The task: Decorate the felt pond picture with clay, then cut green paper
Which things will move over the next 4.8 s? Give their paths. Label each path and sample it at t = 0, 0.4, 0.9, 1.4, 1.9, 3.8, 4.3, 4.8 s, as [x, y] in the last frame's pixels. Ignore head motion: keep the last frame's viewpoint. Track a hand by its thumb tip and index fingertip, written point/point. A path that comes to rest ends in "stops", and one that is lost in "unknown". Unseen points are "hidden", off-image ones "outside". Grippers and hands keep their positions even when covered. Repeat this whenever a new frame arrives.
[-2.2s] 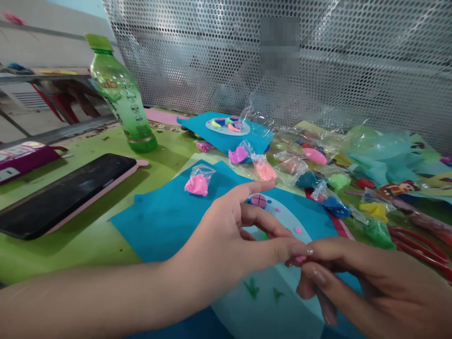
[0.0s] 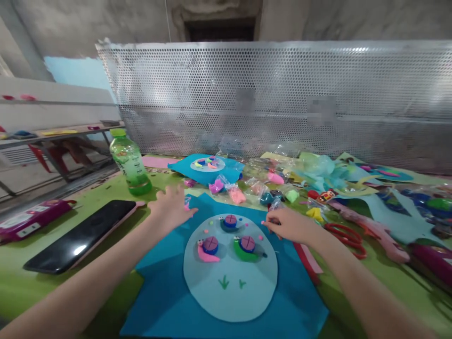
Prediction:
small clear bag of pink clay: [186, 201] [204, 198] [242, 223] [238, 227] [234, 241] [232, 243] [234, 250] [234, 245]
left hand: [200, 205]/[192, 186] [209, 202]/[209, 179] [234, 230]/[248, 204] [229, 233]/[244, 206] [238, 246]/[237, 215] [237, 256]/[226, 223] [232, 251]/[230, 225] [232, 245]/[227, 223]
right hand: [265, 223]/[274, 234] [268, 206]/[265, 209] [261, 225]/[256, 227] [250, 237]/[244, 238] [244, 250]/[241, 250] unknown

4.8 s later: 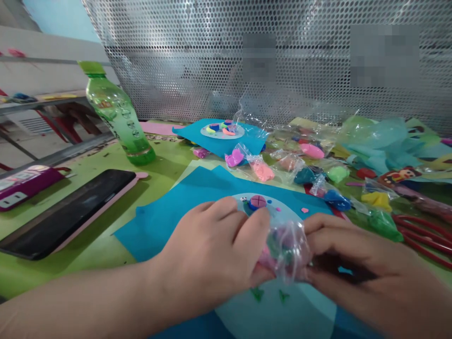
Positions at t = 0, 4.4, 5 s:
small clear bag of pink clay: [282, 251] [191, 199] [191, 199]

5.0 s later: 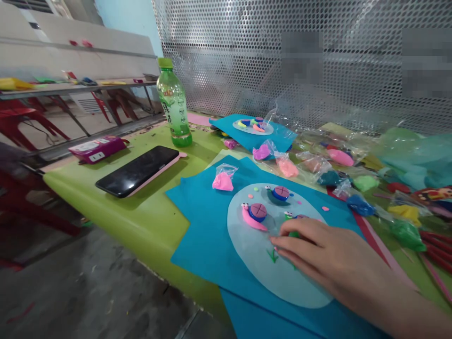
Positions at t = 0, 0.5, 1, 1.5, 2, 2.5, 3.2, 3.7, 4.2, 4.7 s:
small pink clay piece: [325, 208] [325, 208] [325, 208] [325, 208] [325, 208] [325, 208] [325, 208] [322, 204] [321, 215] [272, 234]

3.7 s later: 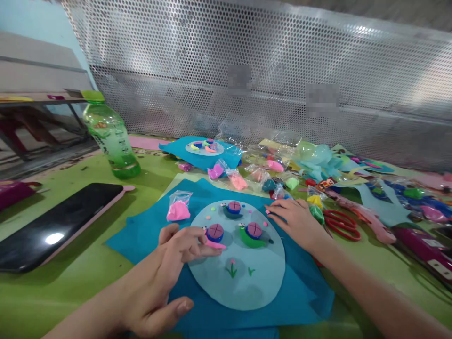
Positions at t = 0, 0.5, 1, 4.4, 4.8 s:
small pink clay piece: [268, 211] [262, 224] [229, 253] hidden [226, 256]
left hand: [190, 305]/[211, 249] [196, 298]/[209, 251] [204, 290]/[208, 256] [201, 292]/[207, 266] [195, 283]/[216, 264]
right hand: [271, 214]/[265, 212] [269, 228]/[263, 227] [239, 253]/[229, 256] unknown

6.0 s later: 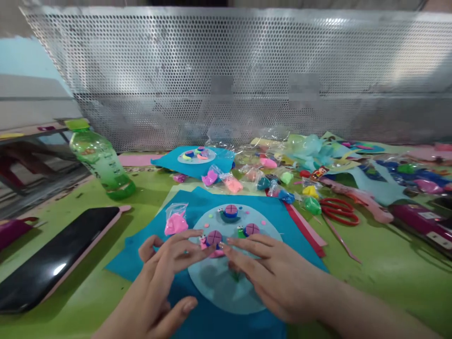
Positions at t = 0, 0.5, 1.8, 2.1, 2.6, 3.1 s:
blue felt pond picture with clay snails: [233, 254] [233, 254] [233, 254] [236, 259] [245, 259] [240, 254]
small pink clay piece: [233, 267] [237, 276] stops
left hand: [195, 296]/[207, 252] [185, 264]/[191, 235] [189, 203]/[184, 196] [181, 199]/[176, 196] [198, 207]/[190, 207] [192, 196]/[190, 195]
right hand: [253, 279]/[224, 248] [255, 277]/[227, 246] [255, 202]/[259, 196] [259, 195]/[263, 198] [265, 187]/[266, 191] [260, 197]/[253, 184]

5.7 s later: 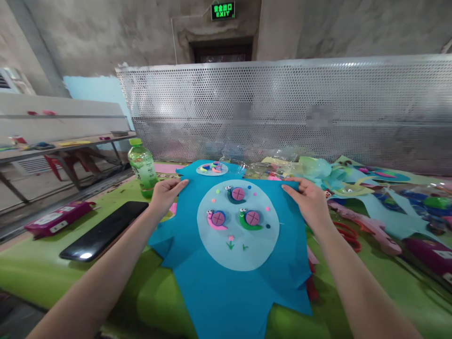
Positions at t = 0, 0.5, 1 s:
right hand: [282, 185]/[283, 182] [282, 185]/[282, 182] [278, 193]/[278, 190]

